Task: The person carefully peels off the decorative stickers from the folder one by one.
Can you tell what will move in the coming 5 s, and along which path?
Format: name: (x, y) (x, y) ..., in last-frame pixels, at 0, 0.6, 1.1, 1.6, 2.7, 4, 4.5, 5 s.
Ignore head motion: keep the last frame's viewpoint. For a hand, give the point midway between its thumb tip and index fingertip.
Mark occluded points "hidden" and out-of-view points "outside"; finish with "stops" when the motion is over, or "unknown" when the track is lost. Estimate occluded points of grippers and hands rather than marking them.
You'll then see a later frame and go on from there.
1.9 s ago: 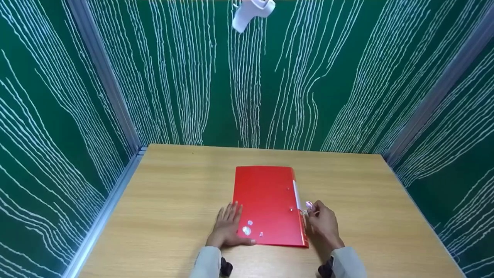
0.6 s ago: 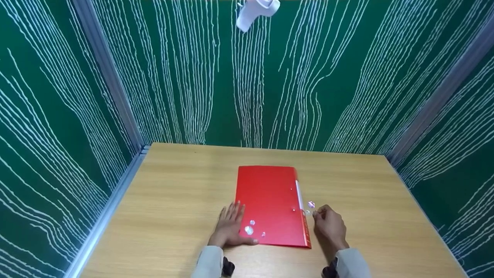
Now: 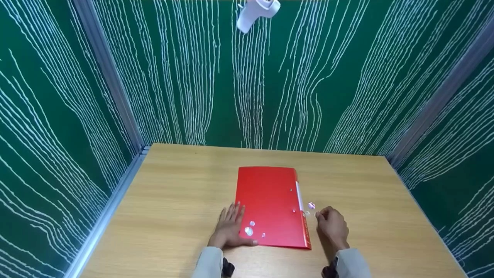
right hand: (329, 214) (331, 215) (333, 215) (333, 216) (335, 217) (304, 213) (287, 222) (279, 227)

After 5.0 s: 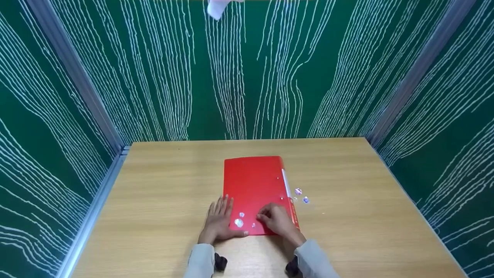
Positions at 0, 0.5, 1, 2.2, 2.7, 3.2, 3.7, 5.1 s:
right hand: (268, 215) (262, 220) (263, 222) (264, 221) (268, 216) (281, 211) (298, 201) (319, 194)

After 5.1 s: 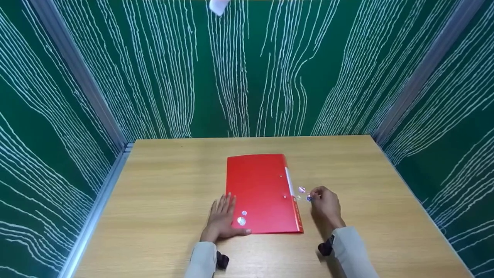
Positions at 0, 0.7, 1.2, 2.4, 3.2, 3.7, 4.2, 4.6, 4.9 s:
right hand: (323, 193) (324, 193) (323, 192) (326, 192) (327, 193) (325, 194) (308, 192) (289, 197) (278, 201)

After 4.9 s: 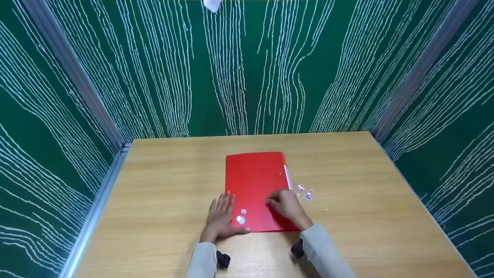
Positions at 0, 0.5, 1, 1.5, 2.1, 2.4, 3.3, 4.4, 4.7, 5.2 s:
right hand: (277, 199) (262, 203) (253, 209) (253, 210) (252, 208) (253, 209) (253, 209) (256, 212) (257, 209) (262, 201)

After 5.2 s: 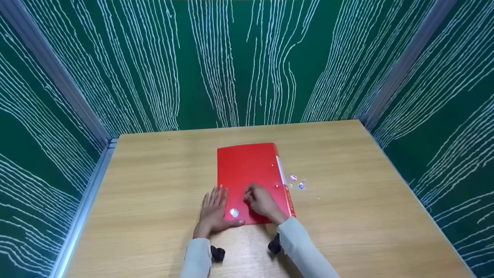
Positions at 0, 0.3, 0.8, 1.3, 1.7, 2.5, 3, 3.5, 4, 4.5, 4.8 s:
right hand: (256, 193) (267, 188) (282, 183) (297, 182) (304, 184) (318, 187) (321, 189) (320, 188) (321, 188) stops

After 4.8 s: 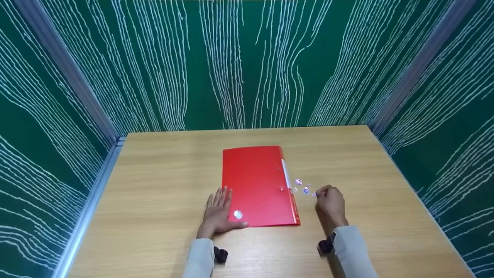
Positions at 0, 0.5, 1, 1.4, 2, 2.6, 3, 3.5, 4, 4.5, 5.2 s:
right hand: (330, 191) (325, 190) (311, 187) (297, 187) (278, 193) (261, 199) (253, 206) (248, 209) stops

